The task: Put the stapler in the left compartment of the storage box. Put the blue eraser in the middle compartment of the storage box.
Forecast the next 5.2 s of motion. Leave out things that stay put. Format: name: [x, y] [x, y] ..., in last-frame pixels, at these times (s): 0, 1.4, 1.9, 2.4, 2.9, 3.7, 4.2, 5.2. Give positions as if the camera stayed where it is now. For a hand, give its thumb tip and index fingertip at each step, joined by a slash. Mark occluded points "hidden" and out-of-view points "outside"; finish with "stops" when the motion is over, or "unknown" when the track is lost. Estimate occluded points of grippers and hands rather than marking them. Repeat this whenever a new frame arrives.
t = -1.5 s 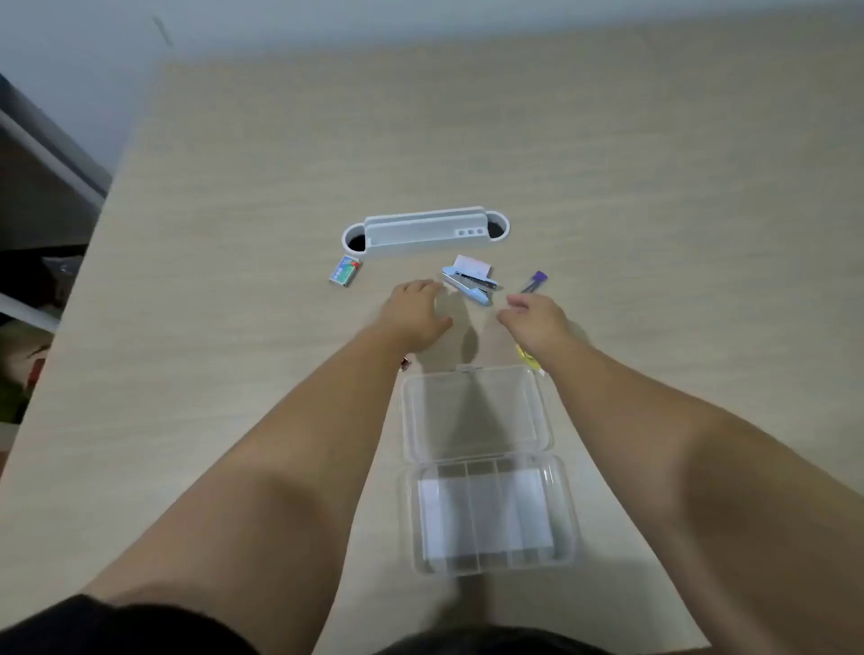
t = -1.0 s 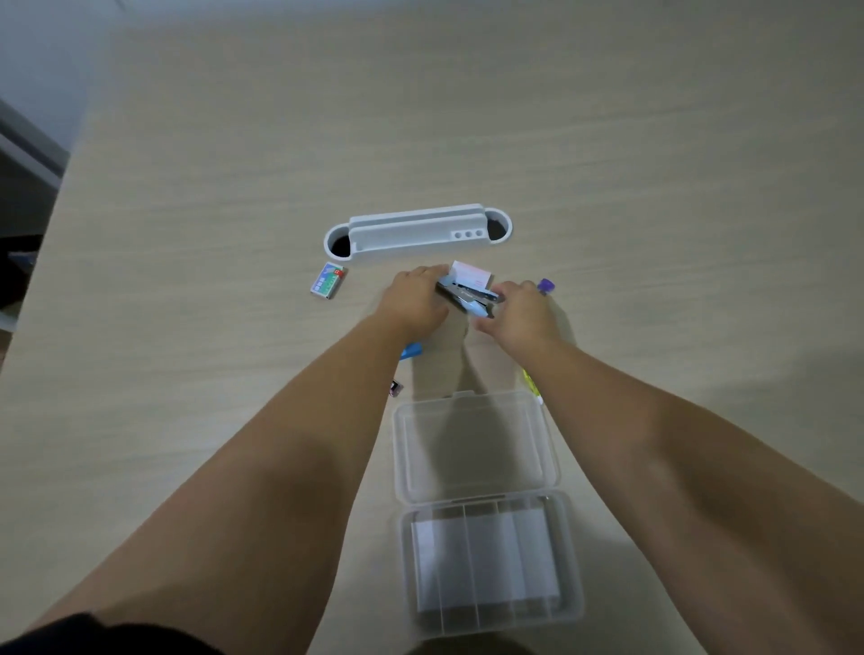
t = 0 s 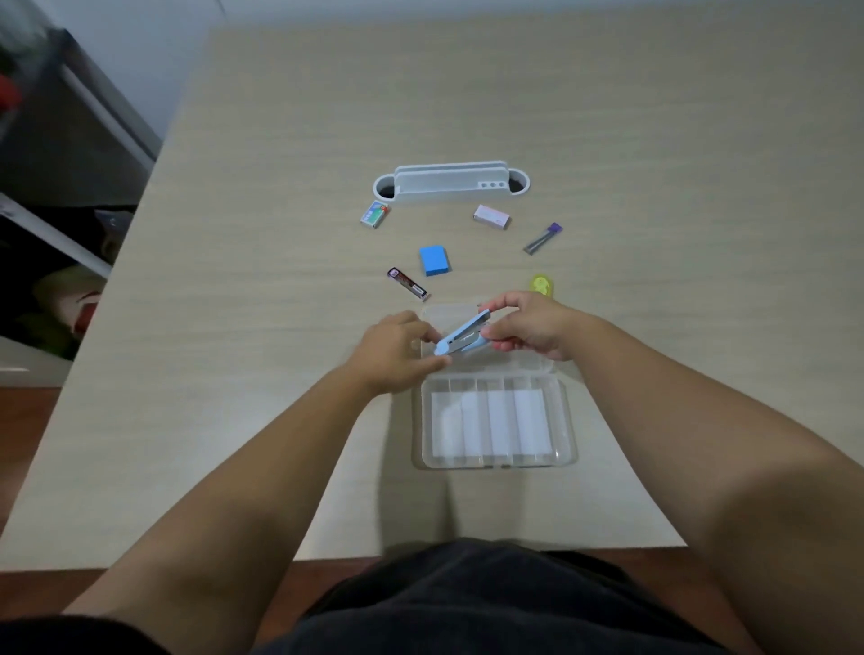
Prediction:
light blue stapler: [463, 335] [436, 419] [435, 423] [436, 428] stops
blue eraser: [433, 259] [433, 259] [433, 259] [433, 259] [433, 259] [440, 260] [466, 275] [464, 437]
left hand: [449, 360]/[439, 342] [449, 474]/[422, 382] [449, 473]/[421, 384] [447, 471]/[430, 400] [423, 324]/[416, 306] [451, 277]/[435, 237] [461, 308]/[443, 254] [447, 484]/[432, 377]
right hand: [483, 337]/[481, 316] [453, 404]/[454, 386] [459, 417]/[445, 391] [468, 417]/[446, 401] [506, 314]/[492, 304] [459, 265]/[463, 270] [475, 279]/[474, 267] [479, 431]/[469, 406]

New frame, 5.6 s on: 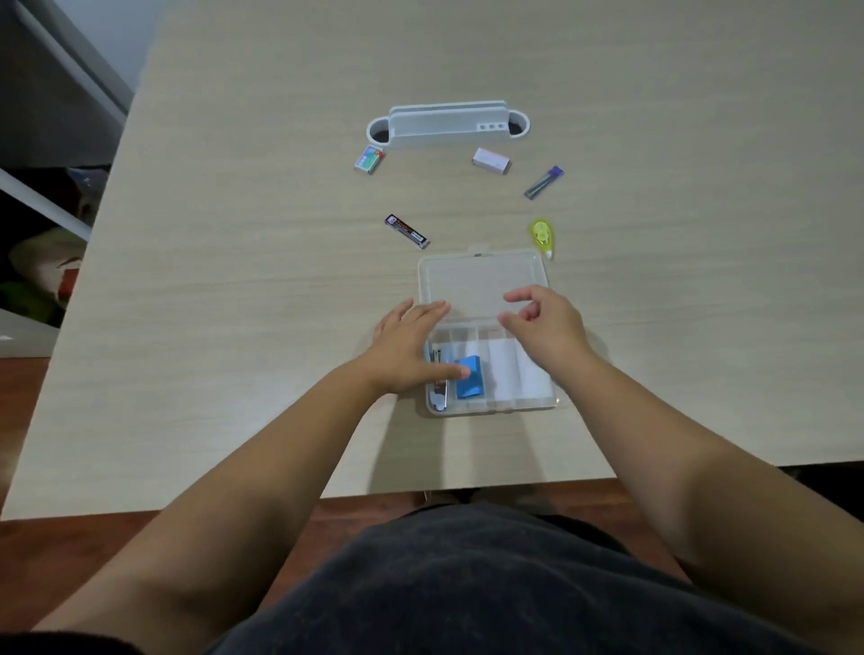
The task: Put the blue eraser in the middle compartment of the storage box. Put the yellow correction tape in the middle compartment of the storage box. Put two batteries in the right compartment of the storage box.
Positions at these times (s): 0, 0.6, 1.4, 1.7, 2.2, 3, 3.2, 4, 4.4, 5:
yellow correction tape: [543, 236] [539, 239] [541, 235] [521, 263] [493, 362] [492, 391] stops
slim dark battery-like case: [406, 231] [406, 231] [406, 231] [406, 231] [406, 231] [406, 231] [407, 231] [406, 221] [460, 265] [515, 372]
slim purple-capped battery-like case: [544, 182] [544, 182] [544, 182] [544, 182] [544, 182] [544, 182] [544, 182] [541, 184] [558, 236] [555, 327]
left hand: [466, 370]/[447, 301] [538, 237]/[536, 215] [544, 235]/[540, 214] [537, 278]/[515, 254] [494, 416]/[465, 316] [442, 267]/[426, 247] [412, 236]/[409, 228] [412, 213]/[404, 205] [465, 262]/[459, 227] [523, 364]/[514, 336]
right hand: [500, 312]/[503, 298] [562, 270]/[569, 263] [572, 233]/[570, 229] [544, 235]/[545, 226] [491, 334]/[491, 327] [516, 264]/[506, 259] [531, 229]/[520, 224] [538, 196]/[548, 188] [554, 235]/[563, 214] [563, 310]/[558, 297]

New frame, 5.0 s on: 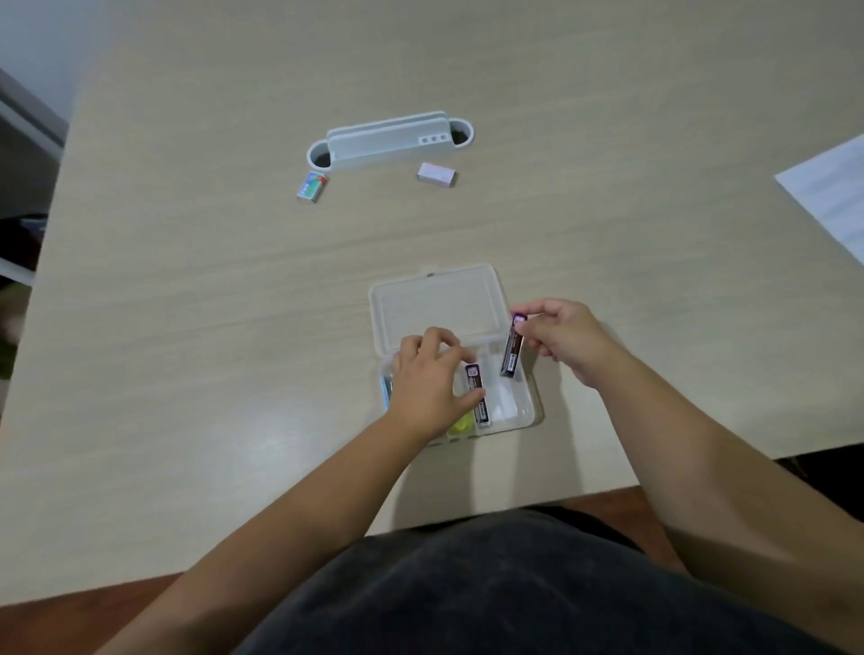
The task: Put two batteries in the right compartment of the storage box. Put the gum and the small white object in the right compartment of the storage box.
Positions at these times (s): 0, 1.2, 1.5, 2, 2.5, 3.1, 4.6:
slim purple-capped battery-like case: [513, 344] [488, 391] stops
colorful gum pack: [312, 186] [312, 186] [319, 184] [354, 220] [417, 276] [509, 379] [504, 367]
small white block: [436, 174] [436, 174] [435, 172] [437, 189] [471, 227] [520, 265] [515, 399]
left hand: [483, 388]/[472, 359] [346, 230]/[338, 215] [327, 195]/[321, 175] [355, 227]/[345, 202] [421, 293]/[414, 251] [513, 387]/[505, 357] [390, 331]/[368, 321]
right hand: [518, 328]/[512, 314] [484, 222]/[470, 224] [456, 189]/[446, 157] [448, 185]/[440, 178] [461, 238]/[460, 223] [503, 267]/[517, 253] [504, 375]/[508, 328]

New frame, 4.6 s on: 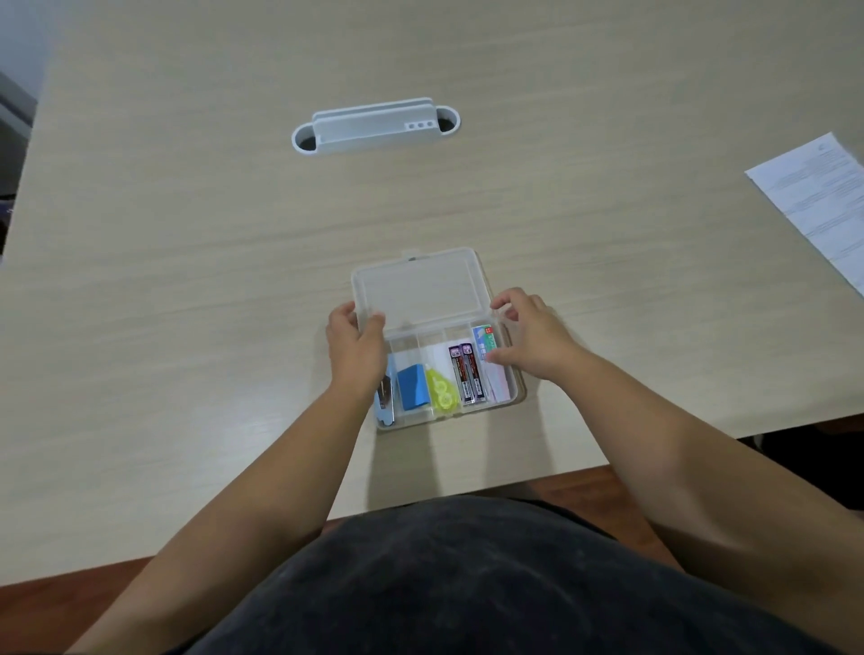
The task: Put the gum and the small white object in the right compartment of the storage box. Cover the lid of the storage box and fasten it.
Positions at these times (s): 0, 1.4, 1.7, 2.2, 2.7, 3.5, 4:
clear plastic storage box: [445, 370] [441, 374] [441, 373] [442, 374] [415, 318] [391, 195] [386, 183]
left hand: [376, 313]/[353, 304] [402, 412]/[399, 382] [408, 416]/[398, 377] [418, 420]/[417, 360] [399, 367]/[400, 339] [370, 228]/[376, 201] [379, 236]/[377, 195]
right hand: [488, 357]/[492, 311] [477, 406]/[461, 322] [477, 408]/[458, 319] [475, 407]/[461, 354] [459, 343]/[434, 320] [433, 218]/[414, 200] [419, 202]/[402, 173]

